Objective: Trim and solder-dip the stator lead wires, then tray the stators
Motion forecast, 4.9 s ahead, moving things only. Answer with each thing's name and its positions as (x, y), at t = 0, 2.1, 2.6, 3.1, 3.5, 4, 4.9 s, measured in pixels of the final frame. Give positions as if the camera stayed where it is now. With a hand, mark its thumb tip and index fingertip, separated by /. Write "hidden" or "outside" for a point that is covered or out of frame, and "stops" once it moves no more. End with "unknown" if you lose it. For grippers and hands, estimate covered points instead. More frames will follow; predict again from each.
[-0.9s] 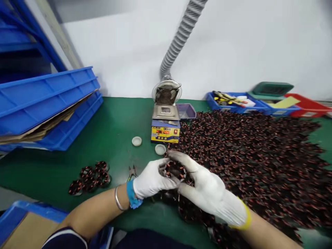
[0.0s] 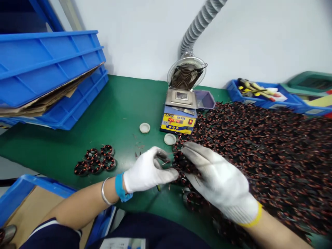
copper-wound black stator: (185, 161) hidden (192, 74) (193, 77) (193, 78) (149, 184) (146, 189)
left hand: (177, 174)/(165, 169) (139, 148)/(138, 152) (143, 149)/(140, 151) (143, 154)/(143, 155) (138, 148)/(139, 149) (137, 149)/(136, 148) (160, 182)/(161, 165)
right hand: (191, 164)/(182, 150) (160, 132)/(164, 133) (190, 76)/(198, 77) unknown

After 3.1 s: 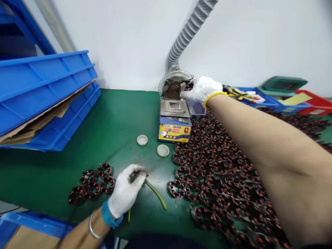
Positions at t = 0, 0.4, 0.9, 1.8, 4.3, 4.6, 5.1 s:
copper-wound black stator: (184, 90) (184, 91) (155, 205) (152, 210) stops
copper-wound black stator: hidden hidden hidden (153, 187) (157, 174) (161, 168) (163, 172)
left hand: (145, 172)/(145, 172) (139, 166)/(140, 166) (138, 167)/(136, 166) (167, 206)/(166, 183) unknown

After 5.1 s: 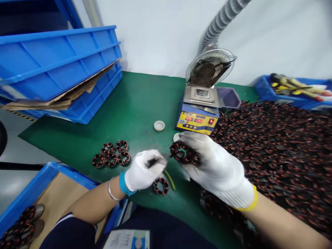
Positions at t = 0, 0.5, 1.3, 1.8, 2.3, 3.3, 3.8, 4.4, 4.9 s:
green-handled wire cutters: (167, 174) (167, 174) (167, 174) (167, 174) (167, 174) (167, 174) (167, 174) (167, 174) (154, 158)
copper-wound black stator: (182, 152) (184, 155) (188, 139) (186, 138) (196, 119) (219, 73) (215, 81) (182, 168) (183, 173)
left hand: (167, 160)/(163, 162) (155, 140)/(153, 143) (154, 143)/(154, 147) (158, 148)/(159, 151) (158, 148)/(158, 150) (154, 148)/(157, 151) (156, 148)/(158, 150) (158, 153)/(158, 156) (147, 156)/(150, 152)
right hand: (184, 155)/(178, 140) (182, 158)/(180, 145) (188, 143)/(187, 135) (187, 140)/(186, 134) (180, 129)/(183, 129) (214, 73)/(226, 78) (205, 85)/(218, 84) (182, 171)/(180, 164) (179, 179)/(185, 177)

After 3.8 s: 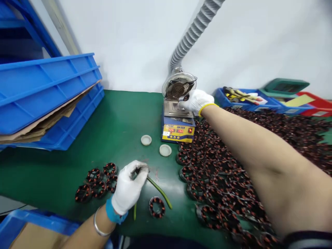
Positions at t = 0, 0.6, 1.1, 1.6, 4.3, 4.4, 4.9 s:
green-handled wire cutters: (148, 179) (148, 179) (146, 177) (130, 156) (124, 159) stops
copper-wound black stator: (186, 98) (175, 182) (176, 187) (162, 191) hidden hidden (161, 194)
left hand: (145, 168)/(148, 170) (148, 172)/(149, 175) (138, 176)/(141, 170) (125, 156)/(126, 152) (140, 164)/(148, 165) (141, 163)/(148, 167) unknown
right hand: (179, 102)/(188, 100) (174, 186)/(171, 179) (173, 195)/(178, 191) (173, 204)/(169, 189) (142, 183)/(139, 173) (143, 188)/(138, 185) (158, 175)/(154, 170)

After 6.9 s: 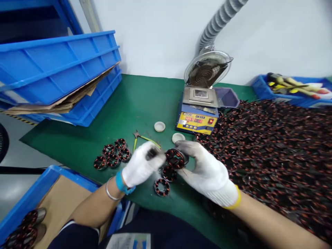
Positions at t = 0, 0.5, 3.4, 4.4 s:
copper-wound black stator: (176, 158) (176, 167) hidden (206, 79)
left hand: (160, 152)/(158, 156) (161, 153)/(154, 159) (165, 157)/(164, 158) (160, 155)/(162, 155)
right hand: (181, 161)/(176, 147) (185, 167)/(178, 155) (182, 131)/(183, 133) (207, 82)/(205, 81)

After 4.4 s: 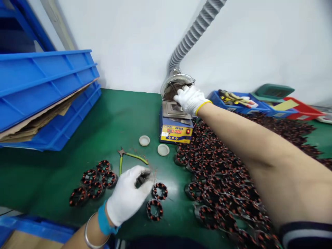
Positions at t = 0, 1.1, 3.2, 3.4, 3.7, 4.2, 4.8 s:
copper-wound black stator: (179, 97) (170, 179) hidden hidden (159, 189) stops
copper-wound black stator: hidden hidden (147, 175) (149, 192) (139, 176) (158, 184) (166, 175)
left hand: (149, 176)/(151, 175) (148, 173)/(149, 170) (134, 160)/(144, 171) (143, 164)/(154, 183) (155, 186)/(132, 171) (173, 205)/(148, 165) (154, 179)/(153, 179)
right hand: (180, 100)/(179, 98) (174, 184)/(168, 170) (158, 178)/(155, 181) (155, 183)/(154, 185) (175, 160)/(173, 163) unknown

